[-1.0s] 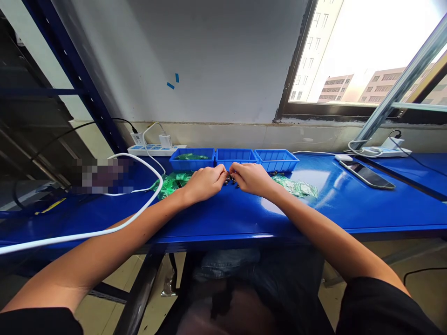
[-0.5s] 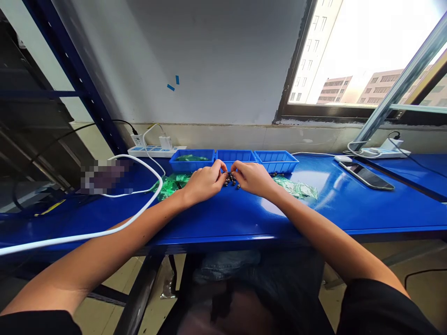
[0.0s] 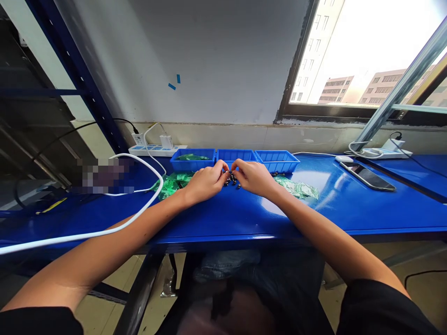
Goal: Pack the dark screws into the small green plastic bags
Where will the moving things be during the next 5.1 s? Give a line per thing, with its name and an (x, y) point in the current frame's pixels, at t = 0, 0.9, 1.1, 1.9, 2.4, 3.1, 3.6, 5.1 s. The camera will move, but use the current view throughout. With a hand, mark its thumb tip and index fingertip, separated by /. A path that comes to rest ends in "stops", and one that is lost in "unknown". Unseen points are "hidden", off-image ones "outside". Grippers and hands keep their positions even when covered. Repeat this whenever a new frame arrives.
small green bag with dark screw: (230, 172) (261, 152) (269, 152) hidden hidden hidden hidden hidden
left hand: (227, 173)/(226, 172) (222, 178)/(224, 178) (223, 181)/(223, 181) (221, 181)/(221, 183) (224, 177)/(223, 178) (228, 177)/(227, 179) (231, 176)/(227, 178) (231, 177)/(230, 178)
right hand: (234, 172)/(231, 170) (264, 153)/(261, 153) (272, 154)/(269, 154) (241, 167)/(241, 169) (233, 178)/(228, 176) (231, 177)/(228, 175) (232, 176)/(227, 174) (232, 176)/(232, 173)

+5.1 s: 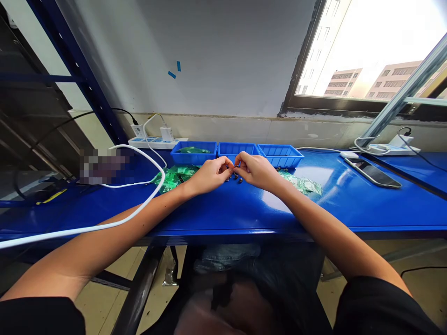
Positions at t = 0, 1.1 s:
left hand: (233, 171)/(233, 172) (223, 196)/(230, 193)
right hand: (234, 170)/(234, 167) (235, 178)/(231, 178)

